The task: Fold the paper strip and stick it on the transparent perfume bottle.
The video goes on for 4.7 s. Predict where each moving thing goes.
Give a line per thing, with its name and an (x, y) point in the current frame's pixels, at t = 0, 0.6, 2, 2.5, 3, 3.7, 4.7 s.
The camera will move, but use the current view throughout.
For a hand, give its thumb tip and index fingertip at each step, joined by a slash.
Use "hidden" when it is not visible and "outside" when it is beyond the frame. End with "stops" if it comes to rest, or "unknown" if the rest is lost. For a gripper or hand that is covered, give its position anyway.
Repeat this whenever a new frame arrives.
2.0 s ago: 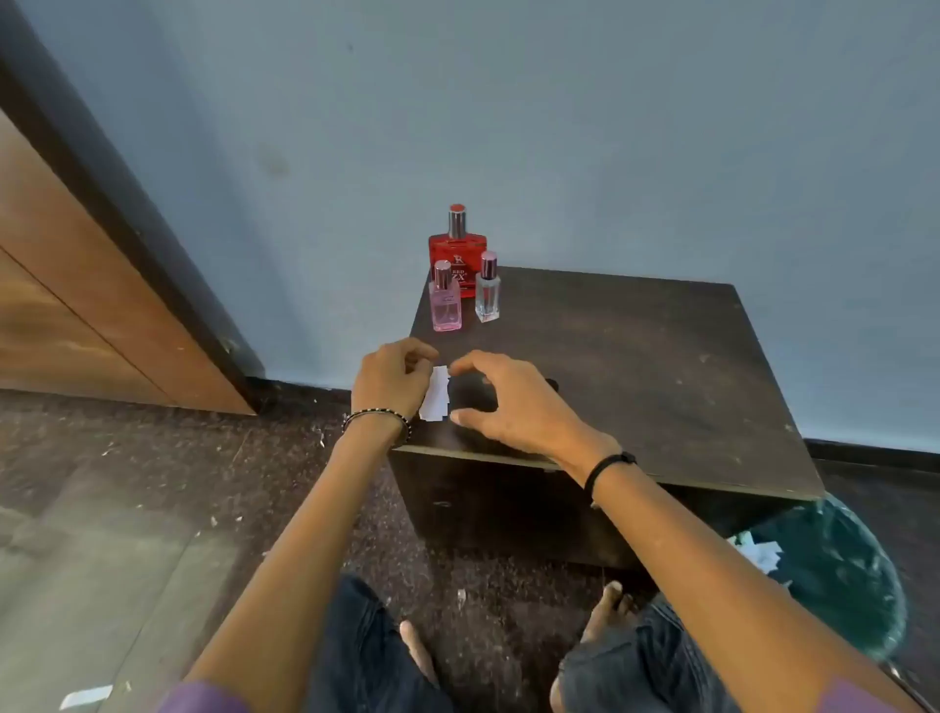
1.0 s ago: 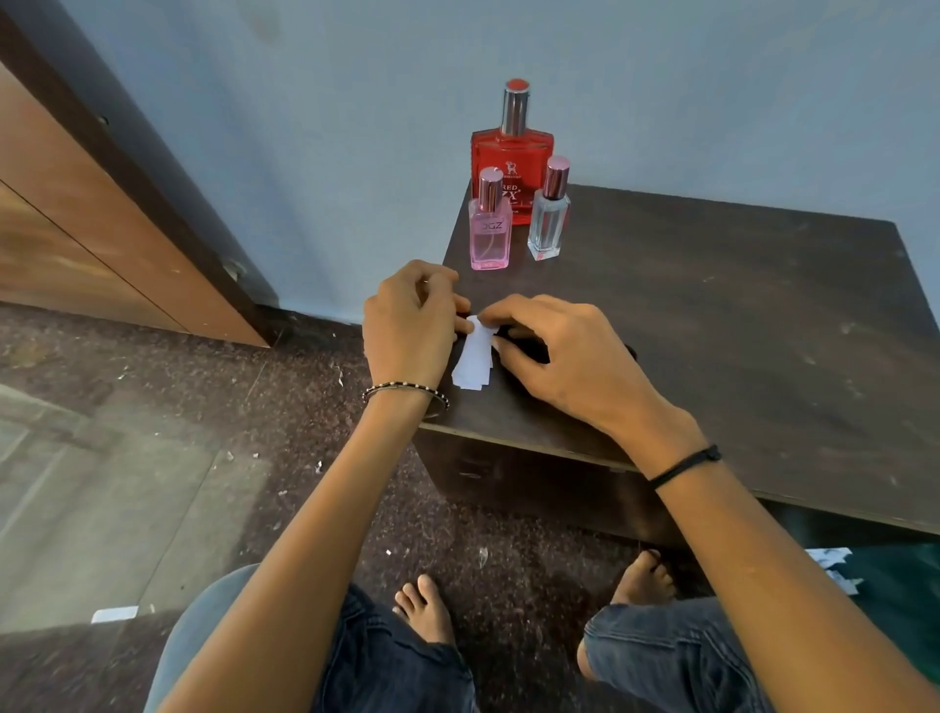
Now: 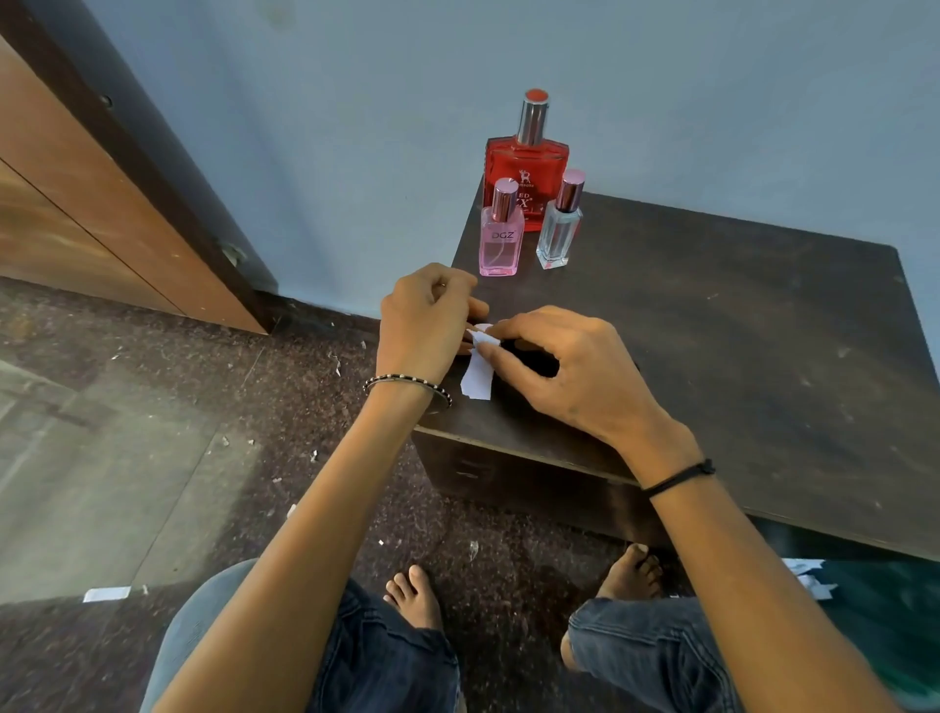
transparent perfume bottle: (558, 235) (558, 235) (558, 235) (558, 235) (558, 235) (557, 235) (653, 294)
transparent bottle's metallic pink cap: (570, 190) (570, 190) (570, 190) (570, 190) (570, 190) (567, 193) (650, 233)
white paper strip: (485, 341) (483, 362) (489, 329) (543, 297) (531, 275) (538, 326) hidden
left hand: (458, 279)/(475, 281) (459, 285)/(480, 289) (497, 339)/(481, 314) (496, 341)/(481, 316) (532, 266)/(550, 296) (529, 285)/(520, 285) (664, 226)/(666, 239)
right hand: (490, 344)/(491, 332) (484, 374)/(489, 335) (504, 320)/(499, 311) (554, 281)/(550, 288) (548, 303)/(539, 285) (532, 235)/(564, 211) (645, 291)/(643, 285)

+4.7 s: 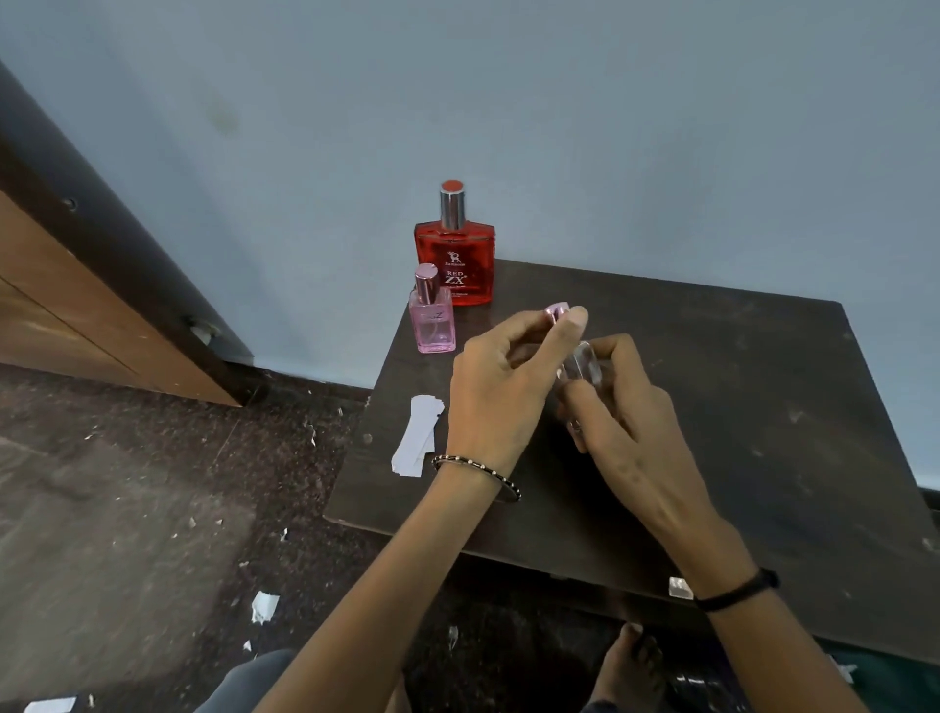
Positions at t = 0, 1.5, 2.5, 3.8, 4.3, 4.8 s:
transparent perfume bottle: (580, 370) (610, 376) (624, 375) (596, 372) (617, 372) (657, 339)
transparent bottle's metallic pink cap: (558, 316) (560, 321) (553, 317) (562, 317) (587, 310) (657, 271)
left hand: (576, 307)/(583, 317) (571, 308)/(589, 326) (560, 309)/(577, 323) (564, 307)/(591, 322) (573, 296)/(599, 326) (567, 334)/(590, 323)
right hand: (566, 371)/(569, 363) (585, 360)/(576, 322) (588, 360)/(607, 309) (613, 350)/(619, 336) (611, 361)/(619, 336) (672, 327)/(667, 310)

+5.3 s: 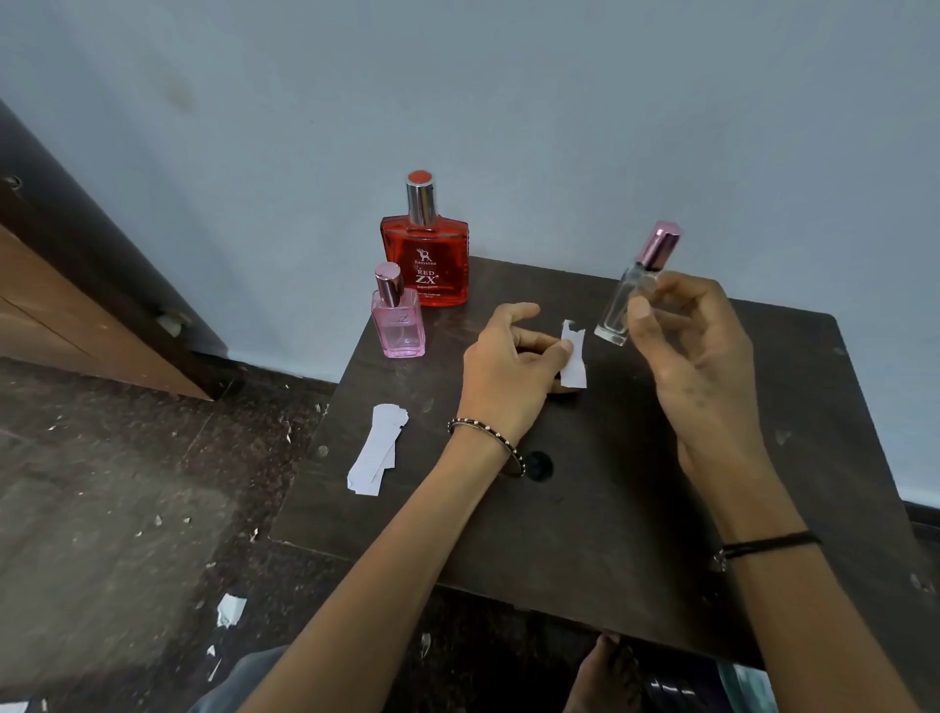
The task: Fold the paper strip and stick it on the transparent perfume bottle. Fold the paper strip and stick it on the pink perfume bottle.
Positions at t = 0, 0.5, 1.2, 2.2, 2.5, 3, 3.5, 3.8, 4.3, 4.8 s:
transparent perfume bottle: (627, 303) (579, 305) (568, 313) stops
transparent bottle's metallic pink cap: (660, 245) (600, 253) (584, 269) stops
left hand: (565, 344)/(535, 307) (560, 342)/(534, 314) (557, 343)/(537, 317) (505, 340)/(521, 334) (509, 343)/(517, 358) (441, 367)/(439, 380) (380, 379)/(385, 393) (375, 376)/(380, 394) (378, 393)/(385, 410) (362, 391)/(376, 398)
right hand: (631, 300)/(643, 281) (587, 305)/(594, 278) (575, 316)/(584, 286) (581, 335)/(604, 291) (582, 360)/(608, 336) (422, 440)/(426, 423) (370, 473)/(384, 413) (395, 448)/(394, 418) (385, 454)/(388, 415) (357, 481)/(376, 429)

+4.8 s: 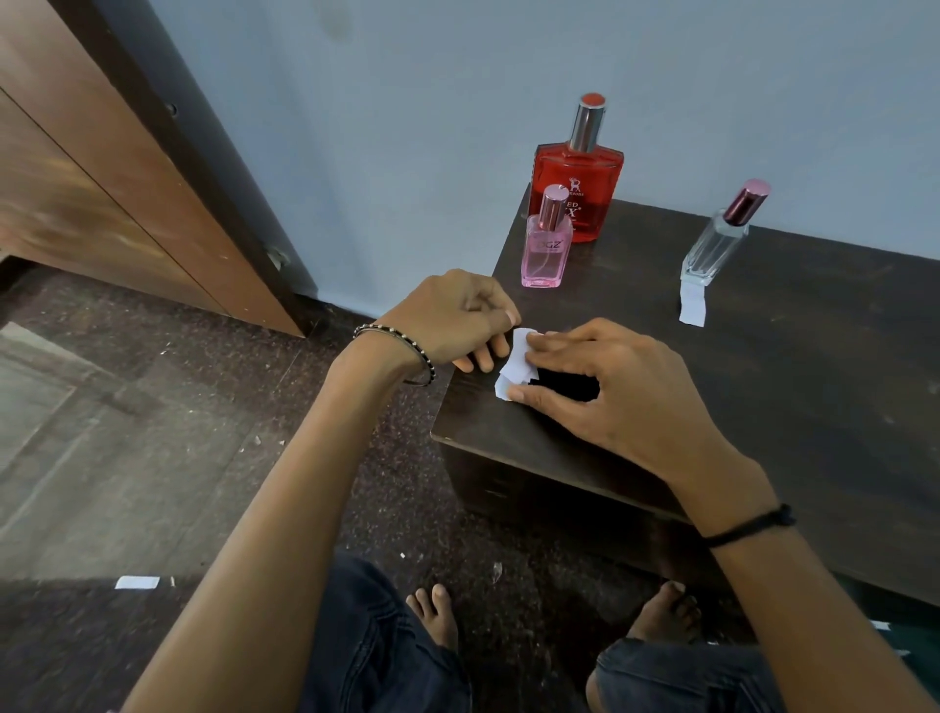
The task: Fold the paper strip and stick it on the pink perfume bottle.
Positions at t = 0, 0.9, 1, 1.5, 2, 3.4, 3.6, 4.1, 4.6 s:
pink perfume bottle: (545, 253) (545, 253) (545, 253) (545, 253) (545, 253) (577, 267) (590, 283) (671, 277) (682, 303)
pink bottle's metallic pink cap: (552, 206) (552, 206) (552, 206) (552, 206) (552, 206) (600, 195) (601, 207) (685, 195) (662, 230)
white paper strip: (520, 357) (544, 325) (543, 325) (550, 320) (562, 304) (523, 296) (552, 288) (617, 264) hidden
left hand: (506, 313)/(515, 322) (510, 344)/(521, 335) (514, 331)/(519, 332) (537, 357)/(519, 340) (547, 265)/(554, 329) (516, 270)/(518, 273) (546, 257)/(548, 261) (598, 262)/(608, 257) (660, 219)/(661, 244)
right hand: (517, 387)/(521, 348) (553, 327)/(546, 314) (552, 328)/(545, 314) (557, 323)/(551, 319) (578, 309)/(566, 288) (579, 249)/(593, 243) (598, 265)/(603, 258) (681, 256)/(679, 248) (683, 263)/(670, 267)

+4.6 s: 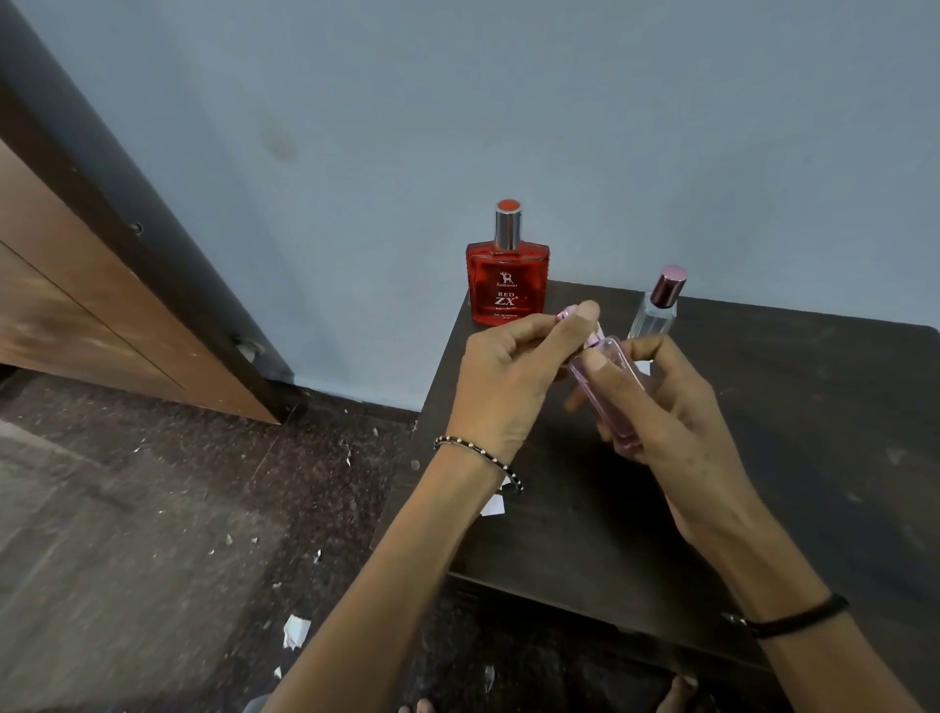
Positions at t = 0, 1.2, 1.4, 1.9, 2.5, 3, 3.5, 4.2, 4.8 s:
pink perfume bottle: (611, 394) (641, 394) (647, 392) (626, 399) (621, 398) (653, 388) (624, 393) (607, 387) (778, 377)
pink bottle's metallic pink cap: (577, 326) (569, 338) (565, 338) (571, 348) (571, 352) (550, 343) (537, 325) (572, 327) (766, 301)
white paper strip: hidden (595, 354) (588, 359) (595, 369) (594, 369) (581, 353) (568, 332) (603, 347) (633, 361)
left hand: (581, 312)/(589, 332) (577, 326)/(582, 338) (571, 324)/(574, 337) (577, 327)/(589, 349) (574, 330)/(588, 351) (556, 322)/(566, 339) (533, 305)/(547, 317) (573, 314)/(595, 334) (616, 358)/(631, 346)
right hand: (601, 358)/(597, 357) (601, 377)/(605, 335) (607, 373)/(618, 327) (577, 387)/(601, 349) (579, 379)/(598, 352) (608, 383)/(658, 348) (615, 397)/(610, 356) (614, 369)/(624, 344) (802, 361)/(794, 329)

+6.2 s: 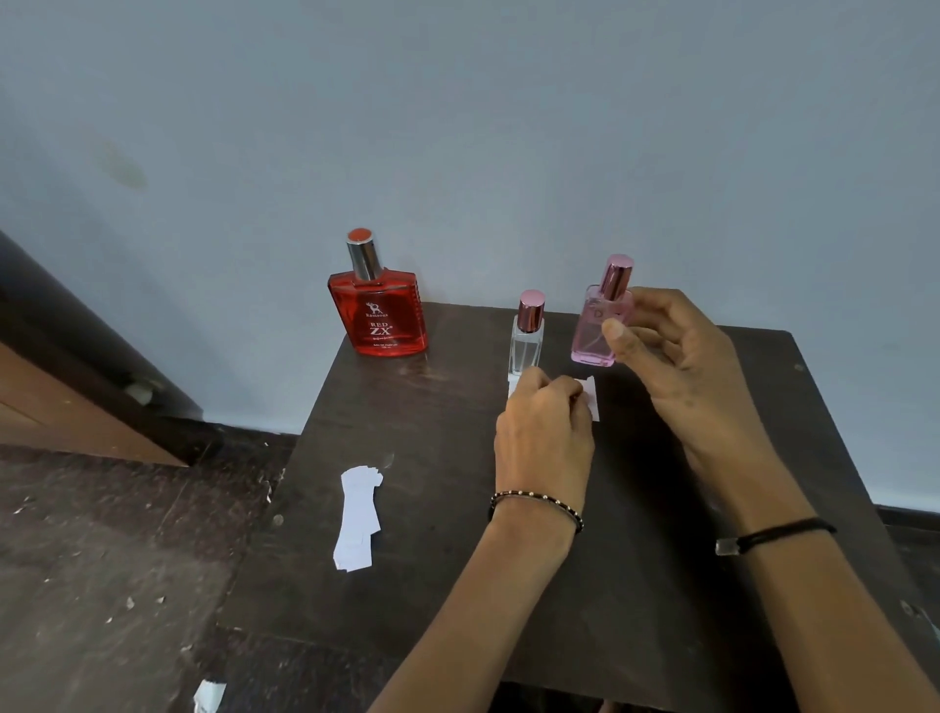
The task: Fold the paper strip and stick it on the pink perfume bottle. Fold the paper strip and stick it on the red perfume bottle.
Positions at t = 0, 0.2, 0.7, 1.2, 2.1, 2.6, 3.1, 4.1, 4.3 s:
pink perfume bottle: (601, 326) (595, 333) (592, 348) stops
pink bottle's metallic pink cap: (615, 276) (608, 286) (605, 307) stops
white paper strip: hidden hidden hidden hidden (340, 515) (347, 474) (366, 480) (379, 485) (379, 477)
left hand: (581, 386)/(580, 383) (578, 382)/(576, 378) (578, 382)/(576, 384) (531, 352)/(530, 387) (345, 400)/(353, 429) (344, 401)/(349, 429) (363, 451)/(367, 462) (368, 475)/(378, 466) (380, 473)/(381, 472)
right hand: (605, 325)/(613, 296) (599, 332)/(607, 304) (595, 351)/(605, 319) (631, 393)/(648, 355) (329, 551)/(326, 474) (368, 473)/(357, 455) (367, 469)/(373, 464) (378, 484)/(378, 468) (376, 484)/(379, 463)

